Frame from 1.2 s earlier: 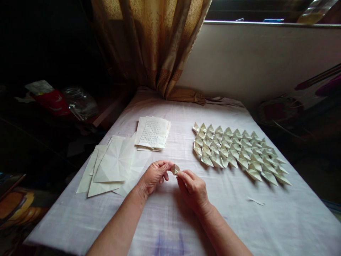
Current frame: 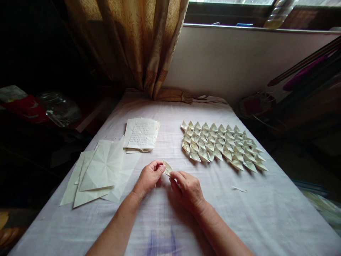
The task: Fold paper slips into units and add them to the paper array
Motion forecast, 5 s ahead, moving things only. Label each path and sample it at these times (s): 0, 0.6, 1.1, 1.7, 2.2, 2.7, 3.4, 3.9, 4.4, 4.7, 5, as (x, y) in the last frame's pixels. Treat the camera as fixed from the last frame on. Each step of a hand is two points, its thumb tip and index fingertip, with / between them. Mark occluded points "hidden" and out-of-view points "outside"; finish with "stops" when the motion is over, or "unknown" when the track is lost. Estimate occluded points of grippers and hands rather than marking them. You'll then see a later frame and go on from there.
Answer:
folded paper boat unit: (168, 169) (219, 156) (221, 161) (231, 162) (227, 159) (229, 158) (228, 164) stops
left hand: (168, 166)/(166, 166) (169, 167)/(165, 166) (169, 167)/(164, 165) (170, 167)/(165, 165) (169, 168)/(164, 165) (168, 168)/(165, 166) (168, 168)/(164, 165) (149, 149)/(149, 146) (146, 148)/(149, 142) (147, 145)/(149, 141) (142, 142)/(144, 144)
right hand: (173, 178)/(170, 177) (223, 166)/(220, 165) (226, 169)/(223, 169) (239, 170)/(235, 170) (232, 165)/(228, 163) (230, 164)/(226, 160) (224, 171)/(221, 165) (206, 167)/(201, 166) (187, 168)/(184, 168) stops

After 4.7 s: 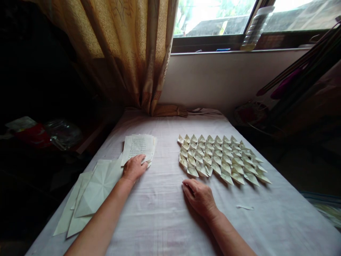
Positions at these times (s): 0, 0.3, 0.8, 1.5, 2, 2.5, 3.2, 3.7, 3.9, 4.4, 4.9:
paper slip with printed characters: (139, 149) (139, 151) (159, 176) (168, 193) (164, 190) (166, 189) (170, 195) (170, 190) (171, 188) (171, 189) (178, 190)
left hand: (145, 163)/(147, 158) (139, 160)/(142, 162) (165, 199)/(165, 202) (155, 196)/(155, 204) (149, 193)/(149, 177) (161, 202)/(150, 173) (159, 205)/(160, 209) (161, 196)/(164, 180) (177, 212)/(178, 193) (177, 214)/(177, 191) (177, 190)/(175, 192)
right hand: (186, 184)/(183, 185) (186, 184)/(182, 184) (176, 197)/(170, 190) (187, 193)/(188, 202) (179, 185)/(180, 192) (184, 187)/(184, 189) (185, 199)/(186, 206) (184, 194)/(186, 202) (184, 194)/(186, 203) (184, 192)/(184, 198) (191, 189)/(189, 193)

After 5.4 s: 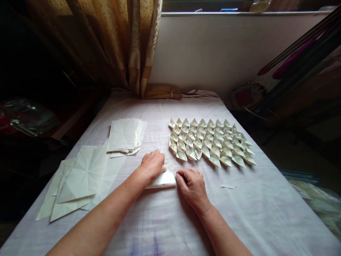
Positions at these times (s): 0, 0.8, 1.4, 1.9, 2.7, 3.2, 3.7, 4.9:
paper slip with printed characters: (163, 178) (155, 189) (154, 189) (153, 187) (149, 194) (151, 191) stops
thin torn paper strip: hidden hidden hidden hidden hidden hidden (166, 176) (193, 171)
left hand: (163, 168)/(163, 165) (161, 173)/(158, 173) (161, 167)/(159, 173) (161, 167)/(158, 173) (160, 172)/(158, 177) (159, 169)/(157, 174) (158, 169)/(156, 173) (159, 170)/(158, 171)
right hand: (178, 174)/(176, 177) (166, 166)/(164, 170) (162, 165)/(162, 171) (162, 164)/(162, 170) (162, 169)/(163, 176) (161, 166)/(163, 172) (167, 164)/(167, 171) (168, 173)/(167, 179)

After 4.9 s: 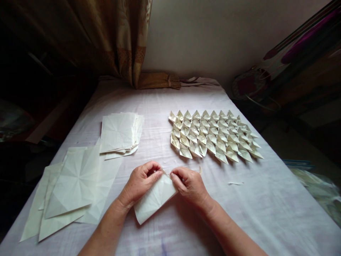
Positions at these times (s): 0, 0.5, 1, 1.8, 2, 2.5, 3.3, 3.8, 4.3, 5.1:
paper slip with printed characters: (156, 198) (155, 197) (156, 196) (159, 202) (159, 201) (158, 196) (161, 193) (160, 196) (160, 197) (162, 201)
thin torn paper strip: (200, 170) (200, 170) (207, 173) (219, 178) stops
left hand: (162, 172)/(161, 173) (162, 173)/(161, 175) (161, 169)/(160, 170) (166, 176)/(168, 168) (160, 179)/(162, 170) (147, 181)/(145, 184) (153, 187)/(150, 185) (157, 193)/(152, 185) (156, 195)/(152, 180) (154, 199)/(156, 184)
right hand: (172, 174)/(171, 181) (176, 172)/(175, 180) (195, 186)/(194, 168) (171, 176)/(169, 171) (174, 175)/(171, 179) (176, 174)/(174, 177) (171, 176)/(169, 178) (167, 190)/(167, 190) (165, 195)/(168, 194) (180, 219)/(173, 201)

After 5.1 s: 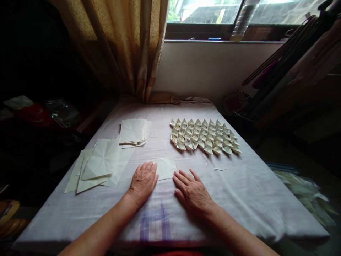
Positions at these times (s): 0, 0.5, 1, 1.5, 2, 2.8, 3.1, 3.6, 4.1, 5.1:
paper slip with printed characters: (164, 169) (164, 169) (161, 170) (161, 169) (156, 172) (159, 166) (159, 162) (159, 162) (158, 162) (159, 166)
left hand: (156, 175)/(158, 166) (153, 193)/(158, 177) (155, 184)/(153, 181) (156, 177)/(157, 180) (147, 174)/(155, 168) (155, 171)/(155, 164) (153, 169)/(155, 158) (160, 176)/(164, 167) (159, 176)/(164, 168) (158, 187)/(164, 173)
right hand: (175, 189)/(170, 177) (176, 188)/(171, 177) (175, 182)/(172, 180) (168, 178)/(166, 177) (167, 169)/(166, 172) (169, 168)/(169, 173) (168, 167)/(171, 171) (169, 166)/(169, 161) (169, 166)/(165, 161) (168, 170)/(166, 161)

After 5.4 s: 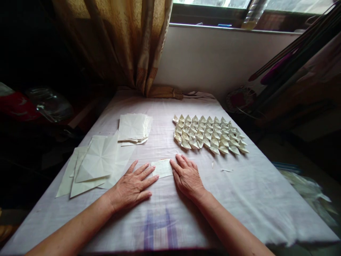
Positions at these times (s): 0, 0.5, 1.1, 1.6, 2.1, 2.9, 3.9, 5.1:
paper slip with printed characters: (161, 169) (161, 168) (163, 168) (165, 165) (163, 161) (162, 164) stops
left hand: (151, 194)/(159, 178) (150, 191)/(159, 178) (159, 183)/(157, 174) (157, 170)/(155, 172) (158, 162)/(154, 149) (161, 171)/(160, 172) (158, 169)/(157, 171) (156, 170)/(156, 170)
right hand: (174, 170)/(170, 160) (166, 183)/(165, 165) (171, 176)/(169, 168) (172, 170)/(170, 171) (171, 161)/(168, 159) (168, 173)/(166, 171) (168, 170)/(167, 174) (169, 170)/(166, 169)

